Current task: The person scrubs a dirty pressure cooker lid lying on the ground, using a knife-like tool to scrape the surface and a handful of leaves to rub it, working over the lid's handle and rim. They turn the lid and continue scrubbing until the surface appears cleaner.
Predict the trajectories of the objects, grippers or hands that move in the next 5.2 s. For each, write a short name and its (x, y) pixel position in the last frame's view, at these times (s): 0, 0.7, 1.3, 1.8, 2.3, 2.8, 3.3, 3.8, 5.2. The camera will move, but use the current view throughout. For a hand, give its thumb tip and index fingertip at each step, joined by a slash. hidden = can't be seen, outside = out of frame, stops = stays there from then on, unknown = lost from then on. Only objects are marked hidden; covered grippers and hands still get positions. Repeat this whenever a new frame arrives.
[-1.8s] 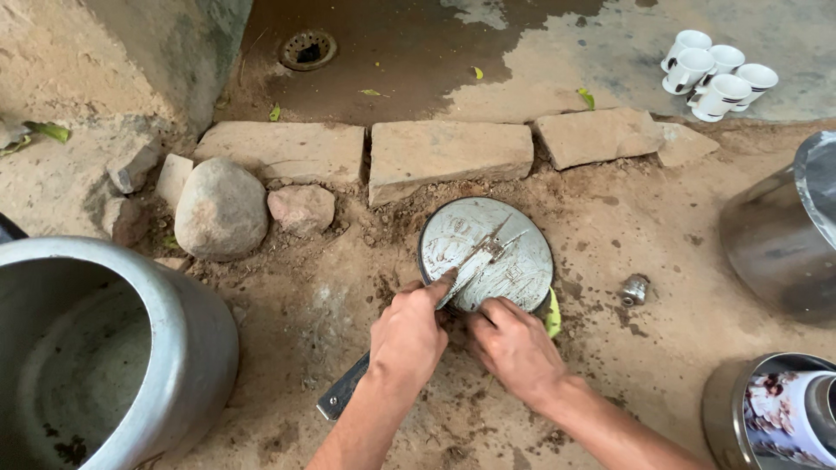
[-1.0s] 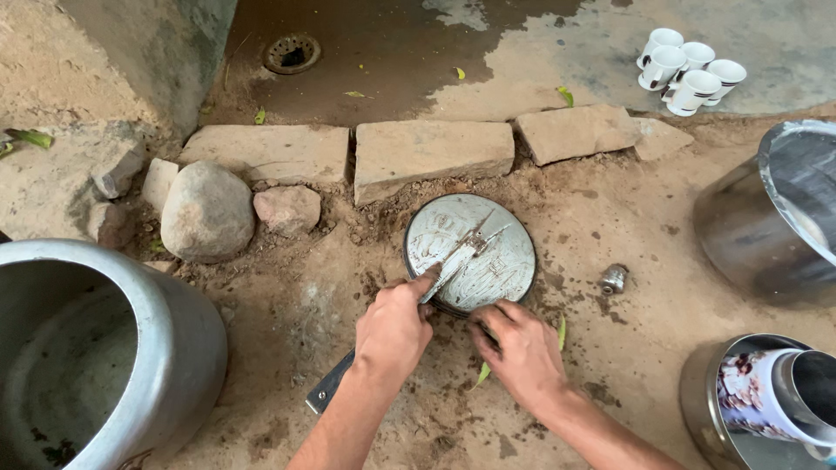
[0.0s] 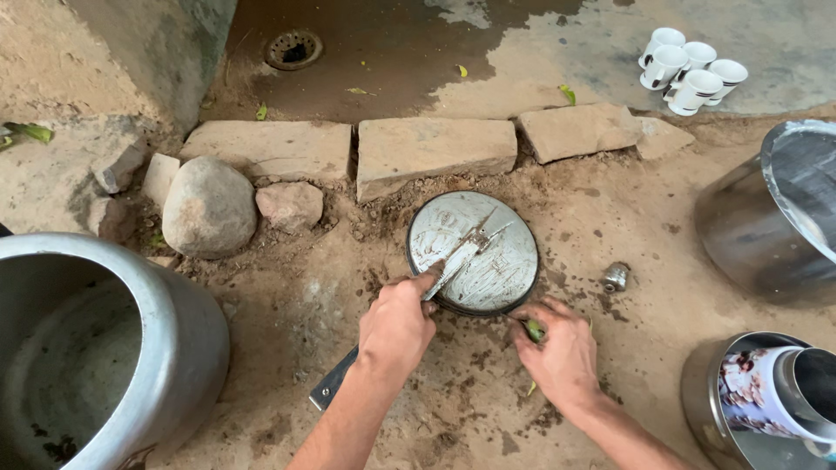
metal pressure cooker lid with black handle: (472, 253) (473, 254) (472, 257) (454, 260) (454, 258) (454, 257) (478, 274) (473, 265) (475, 265)
sprig of green leaves: (536, 332) (490, 329) (543, 324) (521, 340) (541, 317) (515, 327) (562, 311) (532, 342) (541, 301)
left hand: (418, 318)/(429, 280) (423, 319)/(429, 277) (422, 313)/(434, 273) (410, 298)/(408, 260) (435, 312)/(425, 248) (399, 305)/(420, 253) (408, 305)/(434, 262) (454, 298)/(446, 243) (417, 291)/(448, 244)
right hand: (519, 326)/(520, 305) (473, 324)/(467, 313) (527, 319)/(525, 308) (497, 333)/(495, 324) (522, 309)/(521, 304) (501, 323)/(497, 313) (542, 308)/(539, 291) (513, 333)/(510, 321) (499, 316)/(495, 273)

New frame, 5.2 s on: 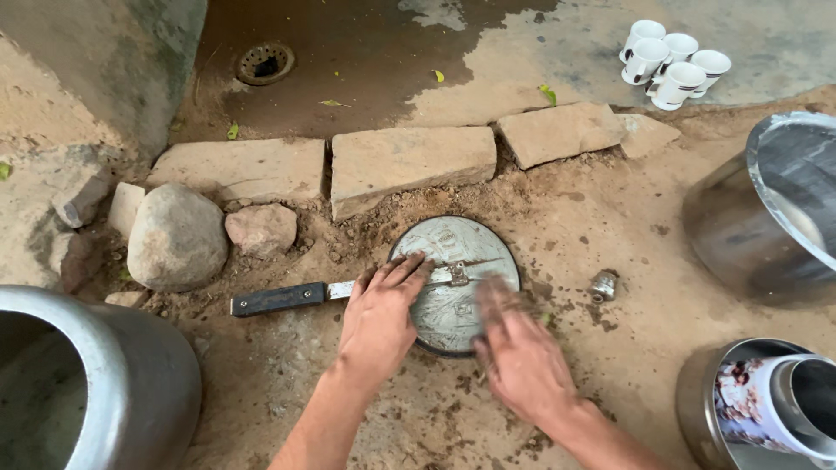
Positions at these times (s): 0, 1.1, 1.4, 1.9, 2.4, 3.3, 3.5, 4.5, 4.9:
sprig of green leaves: (525, 319) (497, 332) (488, 337) (470, 313) (447, 299) (439, 346) (436, 314) (417, 312) (463, 295)
left hand: (396, 314)/(426, 263) (422, 292)/(441, 258) (487, 336)/(477, 294) (471, 329)/(460, 317) (469, 302)/(457, 299) (406, 280)/(455, 293) (422, 281)/(413, 272) (370, 299)/(389, 279) (368, 300)/(389, 280)
right hand: (483, 337)/(476, 291) (469, 345)/(444, 335) (485, 294)/(480, 277) (494, 297)/(495, 290) (483, 321)/(475, 300) (445, 330)/(431, 304) (448, 310)/(442, 291) (450, 348)/(422, 321) (448, 356)/(473, 296)

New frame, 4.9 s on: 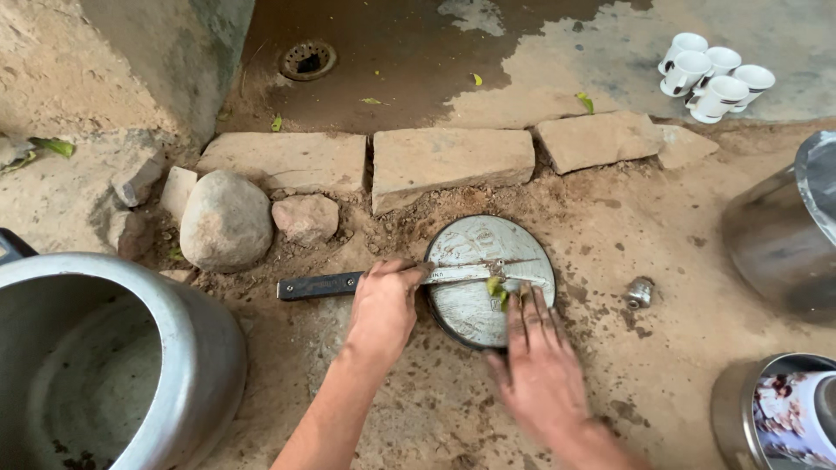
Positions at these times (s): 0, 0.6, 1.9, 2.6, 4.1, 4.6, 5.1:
sprig of green leaves: (499, 290) (545, 277) (563, 228) stops
left hand: (405, 290)/(425, 272) (402, 291)/(425, 273) (406, 289)/(424, 270) (412, 289)/(425, 272) (416, 289)/(426, 272) (434, 319)/(464, 256) (472, 305)/(401, 254)
right hand: (482, 348)/(509, 291) (508, 334)/(547, 284) (548, 293)/(503, 262) (515, 301)/(523, 248) (519, 301)/(506, 267) (483, 293)/(480, 256) (497, 284)/(521, 236)

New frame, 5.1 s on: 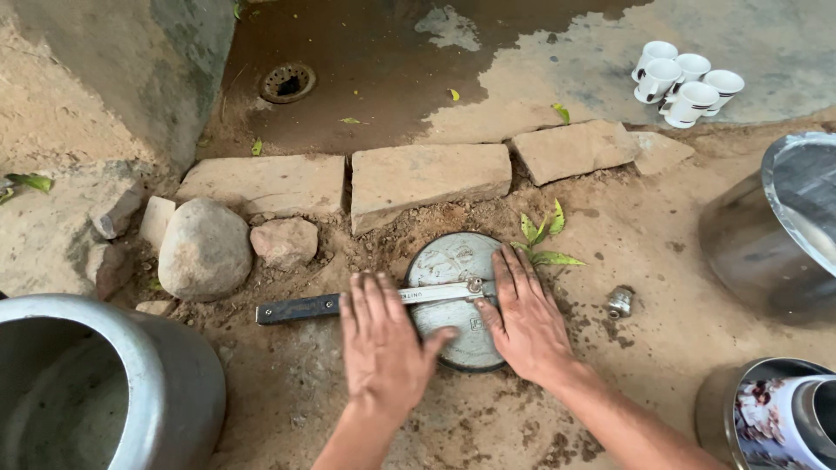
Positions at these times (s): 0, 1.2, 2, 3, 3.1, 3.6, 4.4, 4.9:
metal pressure cooker lid with black handle: (466, 300) (423, 350) (425, 342) (427, 344) (425, 344) (428, 352) (423, 364) (423, 364)
sprig of green leaves: (543, 242) (543, 242) (543, 242) (543, 242) (543, 242) (542, 241) (505, 284) (464, 331)
left hand: (454, 324)/(382, 275) (402, 262)/(429, 258) (436, 432)/(404, 290) (440, 427)/(401, 292) (432, 428)/(399, 293) (435, 398)/(403, 303) (455, 332)/(463, 294) (451, 304)/(454, 288)
right hand: (480, 300)/(502, 250) (474, 381)/(482, 361) (420, 392)/(445, 288) (506, 405)/(461, 365) (557, 342)/(501, 344) (574, 300)/(546, 276) (511, 300)/(498, 275) (474, 309)/(470, 280)

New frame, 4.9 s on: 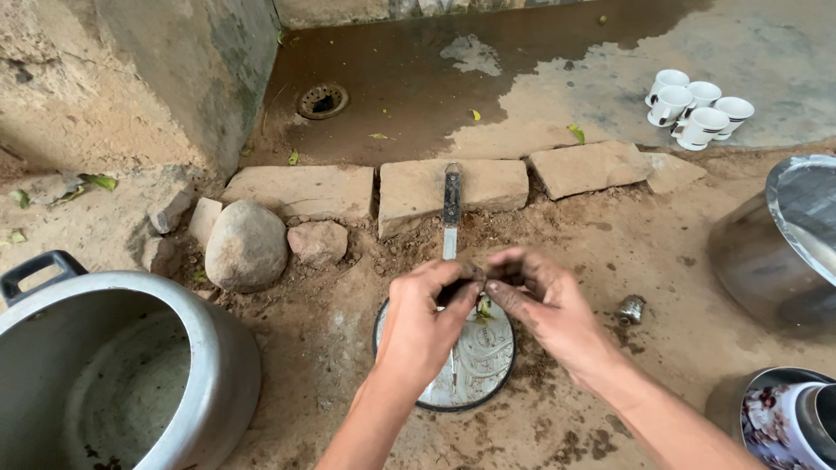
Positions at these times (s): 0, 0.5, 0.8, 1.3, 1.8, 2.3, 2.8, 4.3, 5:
sprig of green leaves: (485, 305) (528, 353) (532, 362) (480, 324) (477, 324) (485, 338) (487, 348) (472, 413) (342, 340)
left hand: (471, 289)/(474, 274) (469, 303)/(466, 289) (431, 306)/(440, 297) (426, 357)/(424, 308) (428, 354)/(425, 305) (429, 354)/(426, 305) (429, 357)/(422, 304) (437, 346)/(443, 348) (424, 325)/(436, 311)
right hand: (492, 296)/(489, 271) (480, 305)/(480, 303) (480, 308)/(477, 304) (464, 324)/(459, 315) (468, 325)/(460, 314) (471, 337)/(464, 327) (473, 341)/(468, 334) (454, 356)/(459, 346) (480, 332)/(478, 323)

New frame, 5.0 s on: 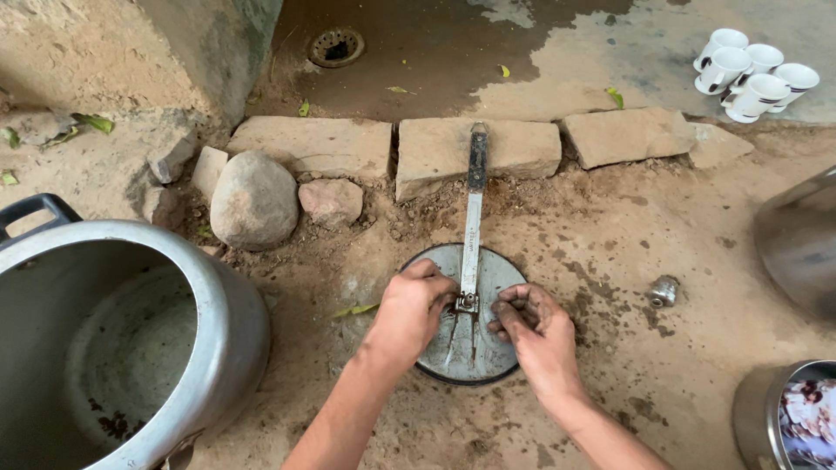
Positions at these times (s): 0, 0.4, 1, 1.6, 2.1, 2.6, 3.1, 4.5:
sprig of green leaves: (359, 311) (360, 326) (443, 329) (523, 332) (504, 331) (490, 329) (476, 330) hidden
left hand: (441, 299)/(455, 285) (431, 324)/(454, 309) (447, 315)/(458, 313) (430, 330)/(428, 298) (442, 341)/(427, 289) (443, 342)/(427, 293) (434, 338)/(439, 290) (435, 344)/(441, 308)
right hand: (500, 309)/(498, 300) (499, 303)/(496, 297) (472, 329)/(465, 321) (499, 326)/(496, 317) (484, 320)/(489, 313) (474, 317)/(479, 313) (463, 322)/(465, 316) (491, 319)/(489, 310)

